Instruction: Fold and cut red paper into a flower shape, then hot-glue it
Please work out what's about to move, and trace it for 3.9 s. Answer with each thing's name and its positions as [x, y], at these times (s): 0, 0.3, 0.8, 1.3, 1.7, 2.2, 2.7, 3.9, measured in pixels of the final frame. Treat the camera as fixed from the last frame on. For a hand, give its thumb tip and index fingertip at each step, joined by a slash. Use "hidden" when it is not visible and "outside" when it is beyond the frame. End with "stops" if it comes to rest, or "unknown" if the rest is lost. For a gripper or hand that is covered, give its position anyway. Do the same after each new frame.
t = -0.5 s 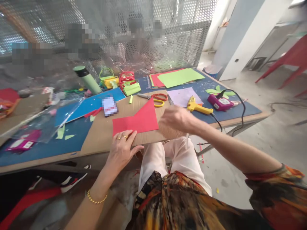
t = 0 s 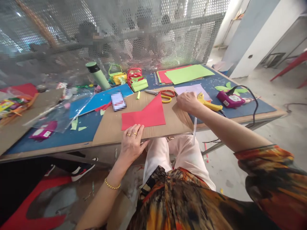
large red paper sheet: [150, 116] [150, 115] [150, 115] [150, 115] [150, 115] [150, 115] [150, 116] [156, 120]
flat metal knife: [177, 95] [176, 90] [166, 106] [170, 107] [171, 105] [172, 106] hidden [170, 134]
left hand: [148, 138]/[144, 125] [147, 138]/[145, 124] [147, 138]/[144, 125] [146, 138]/[144, 126] [147, 138]/[144, 125] [146, 139]/[144, 125] [146, 139]/[144, 125] [156, 137]/[155, 123]
right hand: [177, 103]/[177, 103] [188, 92]/[186, 93] [174, 102]/[174, 105] [177, 102]/[176, 106] [179, 100]/[178, 104] [178, 100]/[179, 104] unknown

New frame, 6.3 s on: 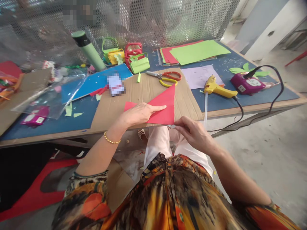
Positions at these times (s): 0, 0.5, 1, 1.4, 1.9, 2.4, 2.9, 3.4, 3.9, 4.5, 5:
flat metal knife: [171, 127] [166, 127] [171, 127] [187, 117] [182, 106] [180, 115] [172, 127] [160, 128] [168, 127] [181, 126] [180, 114]
left hand: [151, 111]/[166, 107] [151, 111]/[165, 107] [153, 111]/[165, 107] [157, 115]/[157, 106] [157, 115]/[157, 104] [158, 110]/[161, 105] [145, 103]/[149, 102] [145, 105]/[147, 104] [154, 116]/[155, 106] [155, 119]/[150, 109] [149, 114]/[151, 113]
right hand: [175, 127]/[175, 129] [172, 127]/[173, 130] [176, 128]/[176, 130] [195, 122]/[196, 123] [190, 109]/[188, 109] [184, 115]/[183, 116] [173, 130]/[169, 125] [170, 130]/[166, 128] unknown

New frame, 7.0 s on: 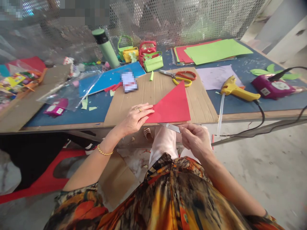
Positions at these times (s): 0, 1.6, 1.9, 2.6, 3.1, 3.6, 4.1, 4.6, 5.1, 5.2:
large red paper sheet: [172, 107] [181, 106] [181, 106] [182, 105] [182, 105] [182, 106] [183, 105] [156, 103] [115, 96] [114, 96]
flat metal knife: [171, 127] [179, 126] [178, 128] [174, 129] [170, 129] [162, 131] [230, 85] [204, 55] [190, 63] [191, 66]
left hand: [147, 116]/[154, 112] [157, 115]/[164, 116] [157, 117]/[164, 116] [157, 117]/[164, 116] [157, 117]/[164, 116] [157, 117]/[164, 116] [170, 130]/[176, 109] [135, 111]/[148, 108] [99, 108]/[106, 102] [99, 108]/[105, 102]
right hand: [178, 127]/[178, 130] [183, 125]/[182, 129] [184, 126]/[183, 130] [181, 128]/[179, 130] [177, 128]/[174, 131] [169, 132]/[167, 135] [242, 101]/[236, 100] [208, 62]/[210, 60] [193, 58]/[196, 59] [197, 61]/[200, 60]

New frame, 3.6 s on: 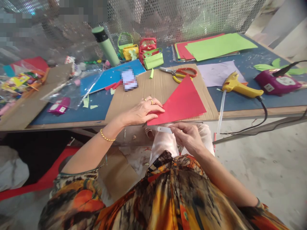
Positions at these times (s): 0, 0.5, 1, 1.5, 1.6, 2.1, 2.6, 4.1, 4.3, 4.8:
large red paper sheet: [182, 103] [183, 103] [156, 101] [115, 94] [115, 95] [99, 91] stops
small red paper strip: hidden hidden hidden hidden hidden [122, 90] [179, 76] [168, 94] stops
flat metal knife: [162, 129] [234, 80] [205, 50] [191, 60] [192, 62] hidden hidden [195, 61] stops
left hand: [157, 115]/[164, 114] [170, 128]/[176, 106] [135, 109]/[147, 106] [100, 106]/[107, 101] [100, 107]/[105, 101] [120, 67]/[136, 79] [181, 76]/[176, 81] [172, 103]/[170, 107] [170, 101]/[168, 104] [171, 101]/[168, 103]
right hand: [169, 129]/[167, 133] [242, 97]/[236, 97] [209, 58]/[211, 56] [194, 54]/[197, 56] [198, 58]/[201, 57] [166, 74]/[152, 58] [190, 57]/[192, 64] [184, 103]/[185, 105] [186, 101]/[186, 99] [189, 108]/[187, 110]

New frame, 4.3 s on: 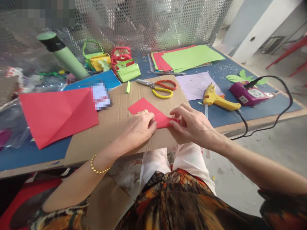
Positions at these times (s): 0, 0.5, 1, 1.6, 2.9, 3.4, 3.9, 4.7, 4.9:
left hand: [152, 121]/[150, 128] [154, 121]/[151, 125] [153, 122]/[151, 122] [156, 120]/[162, 118] [165, 124]/[162, 117] [159, 124]/[161, 115] [160, 124]/[164, 119] [165, 125]/[163, 118] [165, 126]/[163, 118]
right hand: [170, 121]/[170, 118] [174, 131]/[173, 131] [174, 130]/[173, 132] [174, 132]/[174, 134] [179, 128]/[180, 132] [179, 130]/[178, 129] [178, 133]/[176, 124] [179, 139]/[179, 127] [179, 139]/[179, 128]

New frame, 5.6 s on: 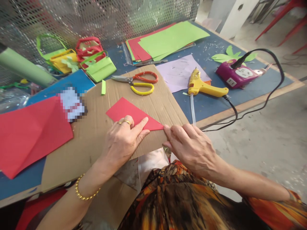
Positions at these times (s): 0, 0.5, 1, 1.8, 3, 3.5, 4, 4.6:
small red paper strip: [134, 114] [134, 114] [134, 114] [133, 115] [130, 114] [131, 119] stops
left hand: [148, 130]/[147, 118] [148, 131]/[148, 117] [148, 131]/[148, 117] [148, 130]/[148, 117] [145, 123]/[149, 115] [127, 128]/[125, 116] [145, 147]/[135, 133] [150, 146]/[145, 130]
right hand: [165, 141]/[165, 126] [164, 141]/[165, 125] [159, 147]/[159, 127] [158, 147]/[161, 130] [147, 153]/[151, 136] [145, 150]/[148, 133] [144, 152]/[148, 134] [153, 152]/[162, 140]

